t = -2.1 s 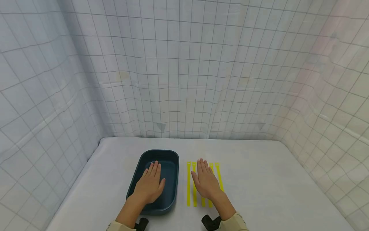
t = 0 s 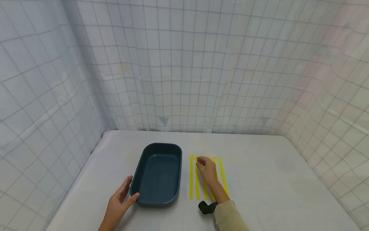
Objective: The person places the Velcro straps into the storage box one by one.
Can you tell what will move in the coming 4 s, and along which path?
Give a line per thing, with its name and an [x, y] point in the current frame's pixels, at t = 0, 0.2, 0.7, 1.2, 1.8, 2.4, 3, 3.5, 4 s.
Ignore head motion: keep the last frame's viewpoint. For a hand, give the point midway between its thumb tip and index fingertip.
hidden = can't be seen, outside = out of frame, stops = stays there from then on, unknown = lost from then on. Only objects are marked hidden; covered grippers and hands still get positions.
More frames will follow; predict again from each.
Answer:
left hand: [129, 183] [131, 185] [133, 188] stops

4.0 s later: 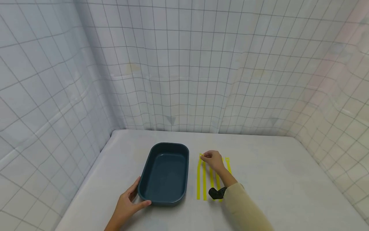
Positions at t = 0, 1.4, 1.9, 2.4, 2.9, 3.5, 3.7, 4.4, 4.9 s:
yellow Velcro strap: [198, 176] [199, 176] [200, 176] [201, 175] [202, 172] [200, 159] [194, 155] [173, 163] [166, 166]
right hand: [196, 157] [196, 156] [198, 156] [201, 154] [202, 151] [201, 138] [197, 135] [177, 141] [169, 146]

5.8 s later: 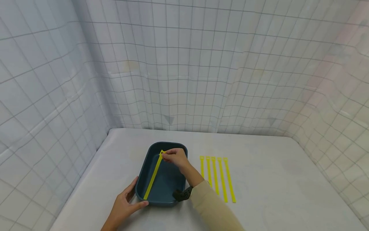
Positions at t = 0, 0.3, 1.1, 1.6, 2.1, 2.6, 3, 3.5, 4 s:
right hand: [157, 155] [155, 155] [153, 157] [150, 161] [149, 162] [149, 161] [149, 161] [150, 161] [150, 157]

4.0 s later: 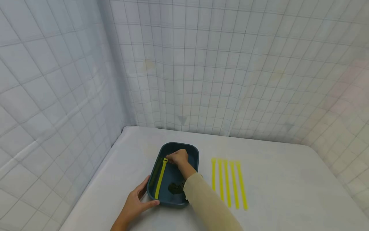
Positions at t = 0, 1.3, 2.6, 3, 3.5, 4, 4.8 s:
right hand: [162, 156] [190, 147] [207, 157] [209, 159] stops

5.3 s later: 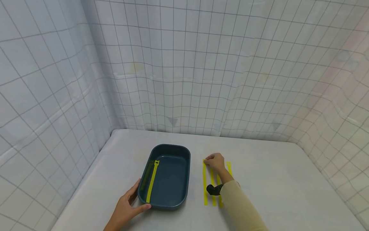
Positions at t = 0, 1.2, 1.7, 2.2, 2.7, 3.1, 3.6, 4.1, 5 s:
right hand: [199, 161] [200, 160] [201, 159] [202, 159] [202, 157] [203, 157] [206, 158] [207, 158] [209, 160]

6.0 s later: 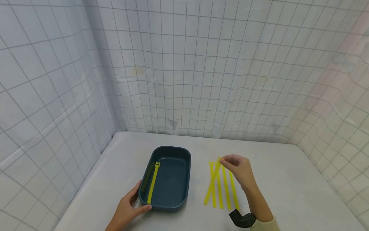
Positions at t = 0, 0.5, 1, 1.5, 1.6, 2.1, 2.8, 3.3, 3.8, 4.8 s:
yellow Velcro strap: [213, 181] [211, 172] [201, 165] [190, 166] [189, 164] [168, 174] [158, 180] stops
right hand: [214, 161] [213, 154] [205, 148] [191, 150] [189, 148] [169, 155] [160, 160] [161, 156] [161, 157] [160, 160]

